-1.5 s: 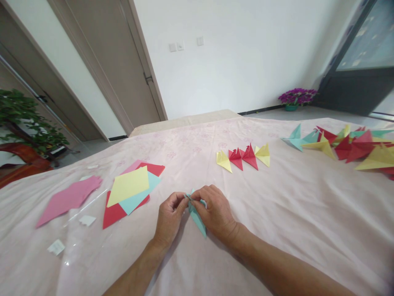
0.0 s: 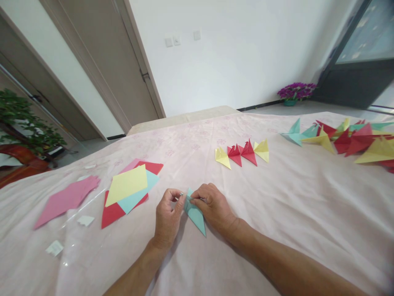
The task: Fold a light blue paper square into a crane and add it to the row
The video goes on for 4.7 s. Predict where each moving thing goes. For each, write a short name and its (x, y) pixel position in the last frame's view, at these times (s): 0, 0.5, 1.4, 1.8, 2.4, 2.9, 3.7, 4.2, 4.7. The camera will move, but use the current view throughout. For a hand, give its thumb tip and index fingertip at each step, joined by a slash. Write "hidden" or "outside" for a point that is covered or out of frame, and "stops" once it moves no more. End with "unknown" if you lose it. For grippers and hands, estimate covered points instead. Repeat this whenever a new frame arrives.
left hand: (183, 195)/(182, 197) (187, 197)/(181, 194) (184, 194)/(175, 191) (187, 202)/(185, 197) (185, 201)/(185, 200) (185, 201)/(186, 202) (185, 200)/(185, 200) (190, 200)/(184, 193) (190, 201)/(187, 196)

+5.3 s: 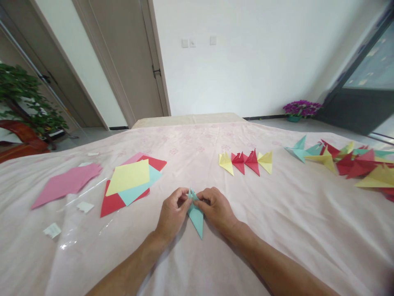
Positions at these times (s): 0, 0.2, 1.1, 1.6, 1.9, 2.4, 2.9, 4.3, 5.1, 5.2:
light blue paper crane: (196, 214) (195, 213) (195, 210) (195, 209) (195, 208) (196, 209) (195, 211) (189, 214) stops
left hand: (192, 198)/(192, 196) (192, 197)/(191, 200) (193, 199)/(192, 198) (191, 198)/(190, 199) (192, 198)/(189, 200) (195, 200)/(194, 197) (194, 200)/(193, 205) (193, 222)/(194, 197) (184, 207)/(185, 207) (184, 205)/(185, 204)
right hand: (197, 202)/(195, 205) (197, 202)/(193, 203) (200, 201)/(201, 199) (203, 202)/(201, 198) (201, 202)/(202, 201) (200, 202)/(200, 202) (198, 203)/(197, 205) (198, 216)/(197, 205) (199, 213)/(196, 212) (197, 213)/(195, 213)

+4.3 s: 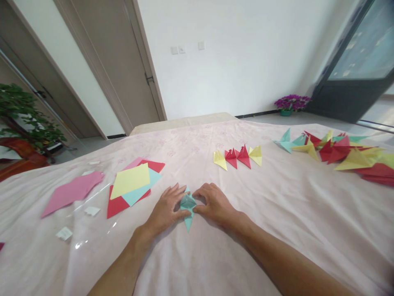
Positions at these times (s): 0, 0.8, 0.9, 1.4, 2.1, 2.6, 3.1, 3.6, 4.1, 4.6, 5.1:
light blue paper crane: (188, 207) (186, 207) (186, 206) (183, 204) (189, 192) (195, 195) stops
left hand: (192, 214)/(192, 193) (183, 202)/(183, 201) (182, 200)/(184, 199) (179, 211)/(179, 204) (179, 195)/(178, 198) (192, 196)/(192, 188) (198, 198)/(194, 181) (197, 196)/(191, 176) (200, 204)/(195, 179) (195, 207)/(191, 173) (195, 202)/(194, 178)
right hand: (196, 209)/(194, 199) (196, 206)/(193, 205) (195, 206)/(193, 206) (191, 208)/(189, 209) (201, 195)/(195, 188) (202, 190)/(199, 186) (202, 190)/(198, 190) (201, 189)/(200, 191) (200, 195)/(199, 193) (199, 198)/(198, 192) (197, 198)/(196, 191)

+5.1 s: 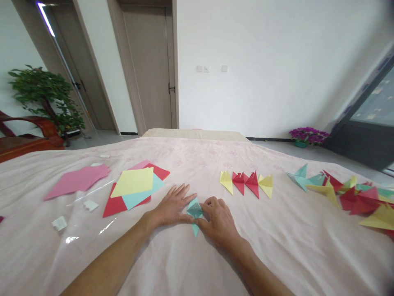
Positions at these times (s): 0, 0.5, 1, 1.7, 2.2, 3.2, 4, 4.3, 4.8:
left hand: (194, 223)/(197, 195) (182, 196)/(188, 187) (183, 210)/(182, 194) (179, 206)/(179, 195) (178, 205)/(180, 195) (189, 209)/(191, 203) (190, 209)/(190, 211) stops
right hand: (197, 218)/(197, 211) (207, 213)/(204, 200) (211, 208)/(206, 200) (211, 210)/(204, 204) (205, 213)/(203, 195) (200, 215)/(194, 201) (196, 209)/(197, 203) (195, 208)/(199, 207) (195, 207)/(197, 207)

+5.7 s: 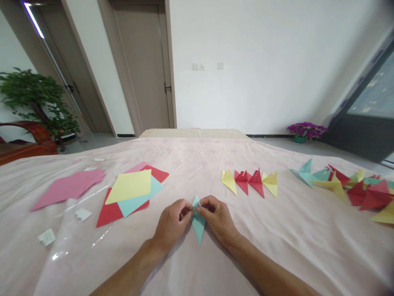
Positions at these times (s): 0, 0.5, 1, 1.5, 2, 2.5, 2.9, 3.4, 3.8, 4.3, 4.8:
light blue paper crane: (198, 220) (199, 220) (198, 221) (198, 223) (198, 223) (200, 224) (201, 223) (202, 224) (203, 225) stops
left hand: (192, 211)/(193, 213) (194, 206)/(194, 210) (195, 202)/(193, 209) (193, 205)/(192, 210) (190, 206)/(191, 211) (195, 204)/(193, 209) (196, 205)/(192, 210) (196, 205)/(194, 209) (195, 208)/(194, 211) (194, 210)/(193, 212) (195, 207)/(196, 211)

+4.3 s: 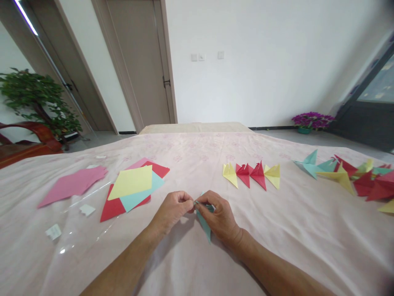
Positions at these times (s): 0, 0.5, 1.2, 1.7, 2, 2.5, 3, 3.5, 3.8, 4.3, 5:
light blue paper crane: (204, 220) (205, 220) (204, 217) (204, 218) (205, 217) (207, 218) (208, 219) (207, 217) (208, 215) (208, 214) (215, 219)
left hand: (194, 204)/(194, 207) (195, 201)/(196, 205) (197, 198)/(197, 200) (195, 200)/(196, 201) (195, 202)/(197, 203) (198, 203)/(197, 200) (205, 213)/(204, 205) (209, 229)/(205, 195) (210, 229)/(205, 194) (211, 230)/(202, 192) (187, 193)/(191, 182)
right hand: (199, 204)/(196, 207) (202, 203)/(199, 205) (201, 198)/(201, 201) (200, 199)/(201, 202) (202, 199)/(202, 203) (204, 201)/(203, 198) (208, 208)/(204, 197) (218, 214)/(206, 187) (220, 215)/(205, 189) (223, 219)/(208, 190) (222, 217)/(221, 216)

